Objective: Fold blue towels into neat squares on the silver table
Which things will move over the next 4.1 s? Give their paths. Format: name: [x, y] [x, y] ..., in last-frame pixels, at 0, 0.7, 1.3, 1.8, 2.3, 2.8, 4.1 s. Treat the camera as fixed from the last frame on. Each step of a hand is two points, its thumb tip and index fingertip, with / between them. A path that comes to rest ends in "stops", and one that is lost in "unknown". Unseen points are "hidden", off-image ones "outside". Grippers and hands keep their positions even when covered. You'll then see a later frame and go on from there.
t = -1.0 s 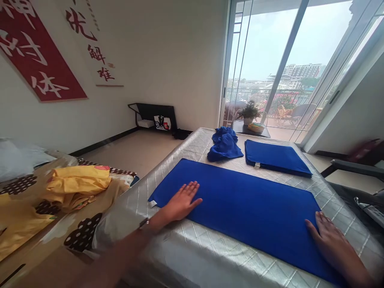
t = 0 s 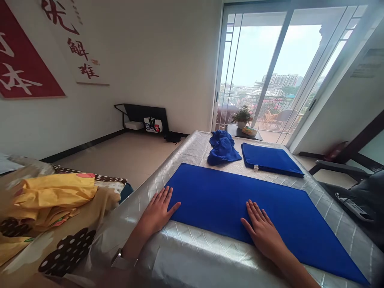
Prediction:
right hand: [242, 220]/[246, 203] [310, 239]/[306, 224] [313, 242]/[305, 228] [312, 235]/[307, 221] [231, 205]/[237, 192] [302, 226]/[303, 213] [304, 227]/[302, 215]

